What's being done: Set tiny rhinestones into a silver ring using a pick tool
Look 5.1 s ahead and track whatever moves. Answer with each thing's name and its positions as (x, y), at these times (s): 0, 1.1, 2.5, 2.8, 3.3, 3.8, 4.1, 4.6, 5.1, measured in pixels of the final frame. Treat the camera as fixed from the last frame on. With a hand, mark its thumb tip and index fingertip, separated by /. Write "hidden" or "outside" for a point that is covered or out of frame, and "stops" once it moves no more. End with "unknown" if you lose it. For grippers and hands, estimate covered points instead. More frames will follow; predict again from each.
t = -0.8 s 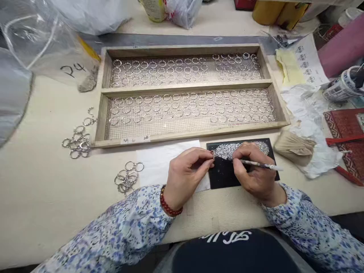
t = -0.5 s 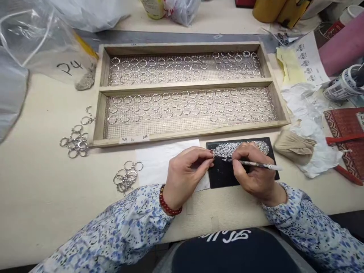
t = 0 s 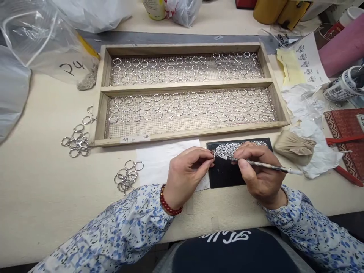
patterned pencil-like pick tool: (263, 165) (257, 164) (256, 160) (266, 163) (255, 167) (260, 167) (261, 161) (259, 161) (257, 166)
right hand: (239, 161)/(239, 162) (238, 161)/(237, 159) (239, 158)/(239, 162) (242, 159)/(241, 162) (233, 166)/(232, 164) (236, 164)/(236, 164) (240, 157)/(240, 162) (239, 158)/(239, 163) (236, 165)/(236, 164)

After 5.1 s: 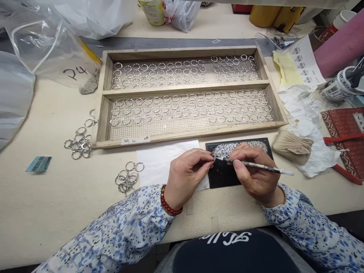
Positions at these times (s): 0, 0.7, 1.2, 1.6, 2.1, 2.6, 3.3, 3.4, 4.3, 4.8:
patterned pencil-like pick tool: (255, 165) (262, 164) (258, 160) (261, 161) (254, 163) (265, 162) (267, 162) (264, 163) (255, 164) (255, 164)
right hand: (234, 164)/(234, 163) (239, 160)/(238, 160) (238, 158)/(238, 162) (239, 160)/(238, 161) (233, 162)/(233, 161) (241, 158)/(241, 161) (241, 158)/(241, 163) (242, 160)/(243, 163) (235, 162)/(234, 162) (235, 162)/(234, 163)

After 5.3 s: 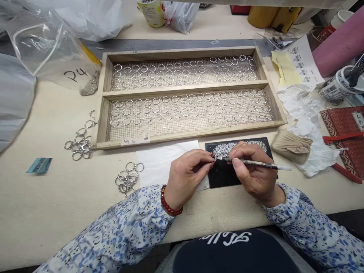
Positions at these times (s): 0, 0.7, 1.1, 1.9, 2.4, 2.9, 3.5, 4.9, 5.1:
patterned pencil-like pick tool: (254, 163) (256, 159) (259, 160) (253, 157) (253, 159) (252, 159) (253, 159) (264, 162) (260, 160)
right hand: (234, 162)/(233, 161) (236, 156)/(236, 162) (237, 155)/(236, 160) (235, 157)/(234, 159) (233, 158)/(233, 158) (233, 158)/(232, 158) (234, 159)/(233, 159) (240, 158)/(239, 161) (241, 159)/(241, 161)

